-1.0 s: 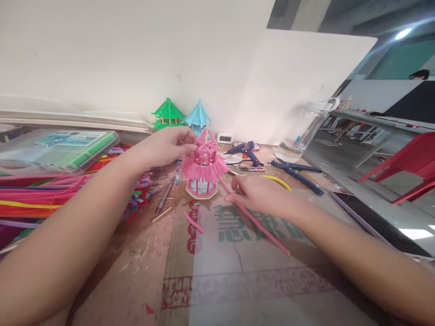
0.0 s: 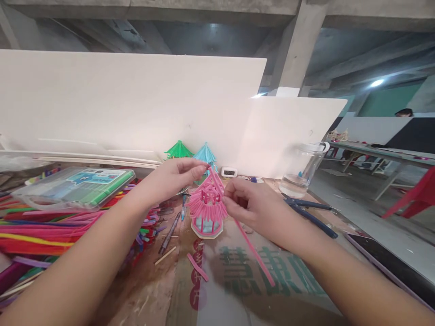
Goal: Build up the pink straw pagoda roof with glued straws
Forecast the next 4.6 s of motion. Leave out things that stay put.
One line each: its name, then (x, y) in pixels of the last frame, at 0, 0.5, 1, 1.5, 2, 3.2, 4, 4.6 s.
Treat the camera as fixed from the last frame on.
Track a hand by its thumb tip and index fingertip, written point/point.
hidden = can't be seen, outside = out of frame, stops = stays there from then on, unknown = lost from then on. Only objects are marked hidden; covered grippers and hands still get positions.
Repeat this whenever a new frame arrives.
pink straw pagoda: (208, 205) (208, 205) (210, 205) (210, 206) (211, 208) (213, 212) (216, 215) (216, 215)
long pink straw: (242, 230) (246, 228) (259, 225) (250, 234) (251, 242) (251, 236) (241, 252) (245, 249)
left hand: (208, 169)/(207, 174) (223, 175)/(220, 178) (213, 181)/(209, 183) (219, 186)/(210, 191) (217, 186)/(210, 191) (217, 187)/(210, 193) (225, 189)/(213, 196) (224, 191)/(216, 196)
right hand: (225, 200)/(231, 207) (222, 193)/(232, 210) (227, 187)/(238, 203) (228, 193)/(242, 207) (227, 195)/(241, 210) (225, 194)/(237, 208) (222, 188)/(226, 195) (226, 187)/(224, 194)

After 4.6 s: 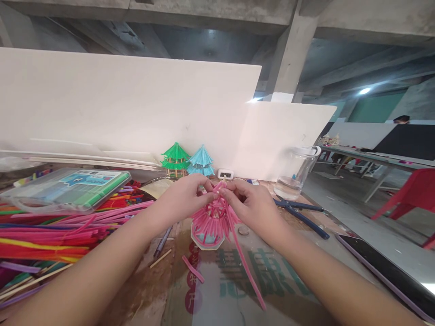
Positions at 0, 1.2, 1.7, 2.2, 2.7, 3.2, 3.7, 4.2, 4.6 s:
long pink straw: (240, 251) (238, 245) (237, 246) (232, 247) (233, 247) (235, 249) (241, 249) stops
left hand: (220, 193)/(212, 198) (216, 192)/(207, 197) (215, 192)/(208, 196) (218, 190)/(214, 180) (221, 192)/(218, 182) (221, 191)/(219, 186) stops
right hand: (222, 190)/(220, 197) (223, 211)/(236, 222) (220, 212)/(236, 220) (232, 198)/(238, 204) (223, 211)/(237, 221) (227, 214)/(241, 220) (231, 214)/(246, 219) (230, 213)/(244, 219) (230, 191)/(238, 202)

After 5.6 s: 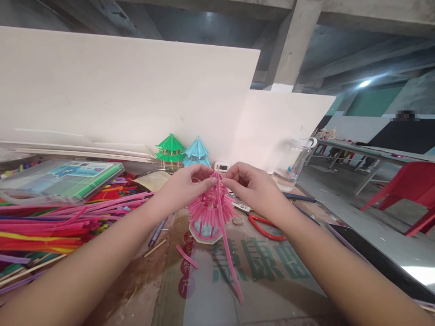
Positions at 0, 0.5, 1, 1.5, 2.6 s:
long pink straw: (225, 240) (208, 238) stops
left hand: (220, 178)/(216, 179) (214, 182)/(210, 186) (207, 175)/(203, 178) (213, 190)/(205, 181) (214, 190)/(208, 184)
right hand: (223, 180)/(228, 185) (233, 179)/(231, 178) (236, 185)/(237, 188) (224, 198)/(215, 201) (223, 198)/(218, 207)

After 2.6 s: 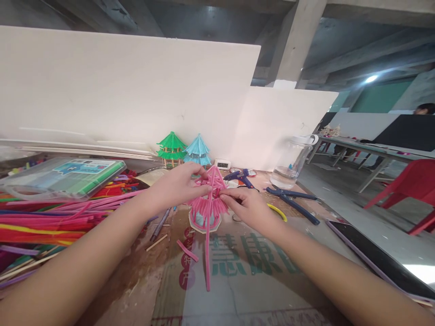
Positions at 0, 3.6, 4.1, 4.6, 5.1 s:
red and yellow scissors: (271, 209) (255, 210) (280, 189) (282, 194) (292, 211)
right hand: (222, 195)/(217, 204) (258, 214)/(247, 203) (270, 191)/(269, 183) (265, 199)/(262, 190) (274, 218)/(271, 214)

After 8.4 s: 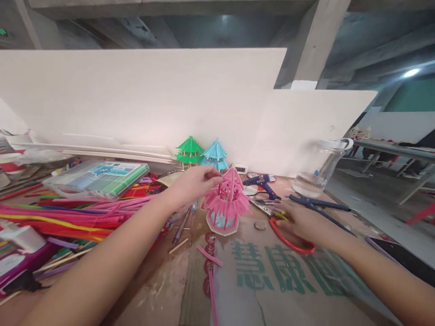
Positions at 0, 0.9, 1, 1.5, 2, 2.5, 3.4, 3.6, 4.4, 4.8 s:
pink straw pagoda: (226, 202) (225, 204) (225, 204) (225, 203) (231, 210) stops
long pink straw: (213, 294) (209, 291) (207, 299) (276, 207) (276, 199) (276, 206) (273, 207) (270, 212) (267, 217) (267, 219)
red and yellow scissors: (280, 223) (288, 229) stops
left hand: (223, 179)/(220, 183) (224, 182)/(224, 184) (223, 182)/(223, 184) (230, 189)/(227, 179) (224, 188)/(234, 177) (232, 181)/(230, 178) (233, 195)/(236, 178) (235, 173)/(230, 171) (227, 168)/(223, 178) (216, 171)/(222, 174)
right hand: (279, 217)/(271, 207) (212, 301)/(210, 310) (213, 293)/(213, 302) (264, 193)/(263, 192) (266, 185)/(259, 187) (260, 187)/(257, 194) (261, 187)/(263, 198) (257, 190)/(263, 203) (258, 198)/(262, 211) (258, 199)/(263, 212)

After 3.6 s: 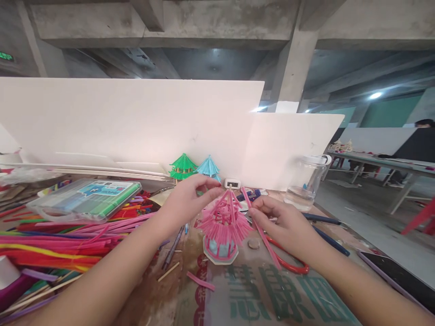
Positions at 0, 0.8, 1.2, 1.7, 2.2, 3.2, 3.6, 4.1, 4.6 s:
long pink straw: (261, 230) (258, 236) (258, 238) (258, 236) (258, 226) (252, 200) (280, 186) (268, 181) (271, 213)
left hand: (226, 192)/(222, 189) (217, 187)/(215, 196) (208, 190)/(214, 192) (208, 191)/(216, 191) (224, 201)/(226, 202) (226, 198)/(227, 200) (225, 192)/(223, 198) (220, 196)/(224, 198) (220, 208)/(235, 211)
right hand: (248, 208)/(254, 221) (249, 217)/(253, 229) (248, 217)/(254, 230) (248, 216)/(255, 229) (248, 211)/(252, 221) (238, 198)/(242, 209) (262, 187)/(275, 203) (266, 187)/(252, 186) (256, 196)/(261, 210)

